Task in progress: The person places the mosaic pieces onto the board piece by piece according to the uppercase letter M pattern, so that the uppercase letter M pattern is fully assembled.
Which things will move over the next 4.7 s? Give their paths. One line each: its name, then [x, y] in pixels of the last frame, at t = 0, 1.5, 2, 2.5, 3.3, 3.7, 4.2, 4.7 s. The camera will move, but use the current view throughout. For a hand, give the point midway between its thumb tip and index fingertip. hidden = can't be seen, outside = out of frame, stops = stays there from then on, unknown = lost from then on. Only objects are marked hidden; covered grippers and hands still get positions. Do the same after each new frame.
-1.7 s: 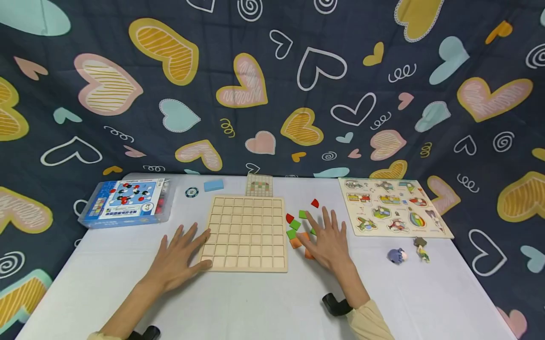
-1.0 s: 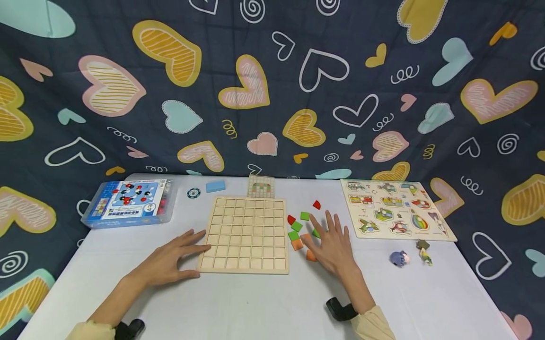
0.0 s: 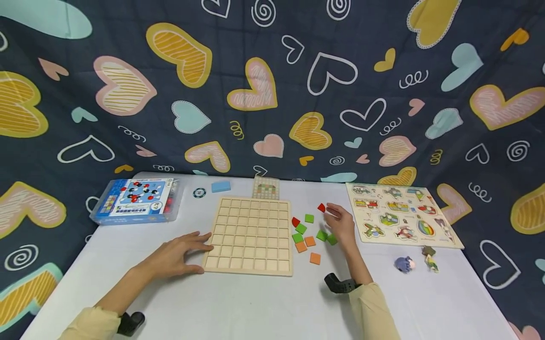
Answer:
red quarter-circle mosaic piece: [322, 208] [316, 204] [315, 205] [314, 206] [277, 213] [253, 217] [235, 220] [231, 221]
right hand: [323, 209] [312, 204] [313, 205] [314, 204] [277, 212] [253, 215] [235, 219] [231, 220]

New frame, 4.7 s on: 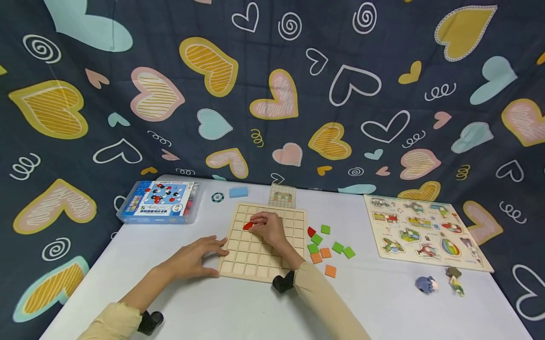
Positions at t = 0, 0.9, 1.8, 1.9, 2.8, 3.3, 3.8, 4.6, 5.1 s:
green square mosaic piece: [325, 230] [325, 230] [325, 230] [325, 230] [323, 226] [307, 224] [285, 223] [262, 227] [258, 226]
right hand: [247, 225] [276, 221] [327, 229] [327, 229] [324, 226] [308, 225] [286, 224] [262, 227] [259, 226]

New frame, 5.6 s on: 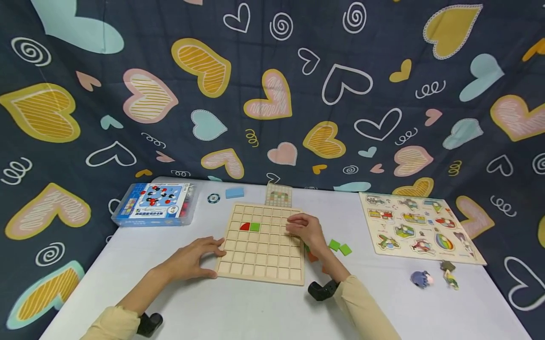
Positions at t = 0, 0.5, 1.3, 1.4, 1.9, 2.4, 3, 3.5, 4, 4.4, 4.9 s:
orange square mosaic piece: [325, 269] [325, 269] [325, 269] [325, 269] [330, 255] [317, 235] [294, 228] [277, 228] [269, 228] [265, 228] [265, 228]
right hand: [284, 224] [331, 228] [329, 271] [329, 270] [333, 256] [319, 236] [295, 228] [278, 227] [270, 227] [268, 225] [308, 229]

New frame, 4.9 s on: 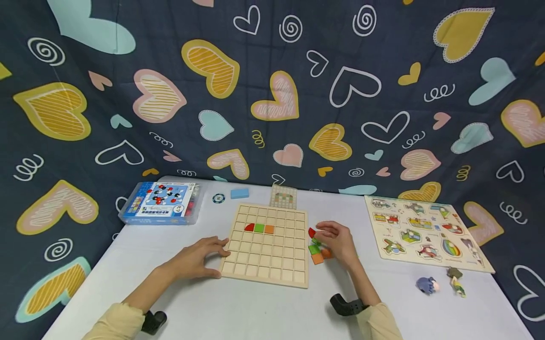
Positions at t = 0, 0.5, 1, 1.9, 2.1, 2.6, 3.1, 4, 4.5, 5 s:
green square mosaic piece: [350, 252] [350, 252] [351, 251] [350, 249] [345, 246] [321, 239] [291, 232] [279, 230] stops
right hand: [313, 231] [350, 251] [352, 253] [351, 250] [346, 247] [322, 238] [292, 232] [280, 228] [312, 235] [338, 245]

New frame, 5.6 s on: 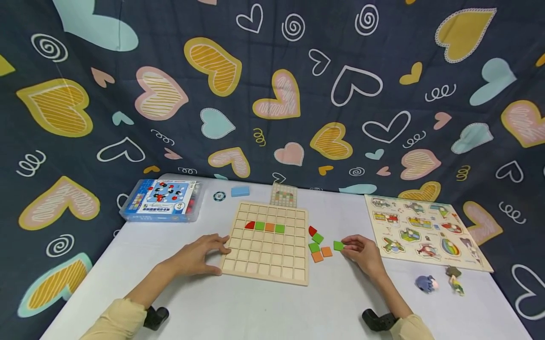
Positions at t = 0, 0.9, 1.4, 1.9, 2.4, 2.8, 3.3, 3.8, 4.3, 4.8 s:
red quarter-circle mosaic piece: [313, 230] [313, 230] [313, 230] [312, 230] [314, 231] [315, 228] [320, 222] stops
right hand: [340, 246] [340, 244] [313, 227] [311, 229] [315, 230] [315, 227] [320, 223] stops

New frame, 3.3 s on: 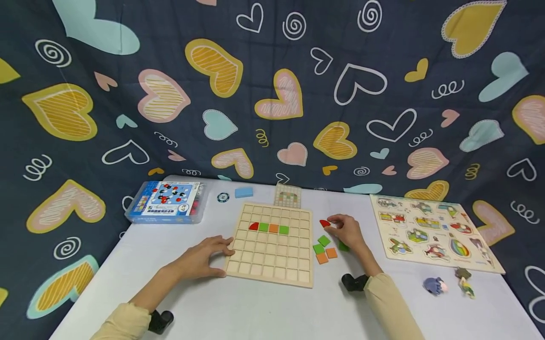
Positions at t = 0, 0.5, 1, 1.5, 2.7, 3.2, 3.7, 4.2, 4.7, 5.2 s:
red quarter-circle mosaic piece: [324, 223] [323, 221] [322, 220] [321, 223] [305, 228] [296, 230] stops
right hand: [324, 224] [322, 222] [324, 221] [320, 223] [304, 229] [295, 231] [293, 231] [299, 229] [339, 234] [345, 246]

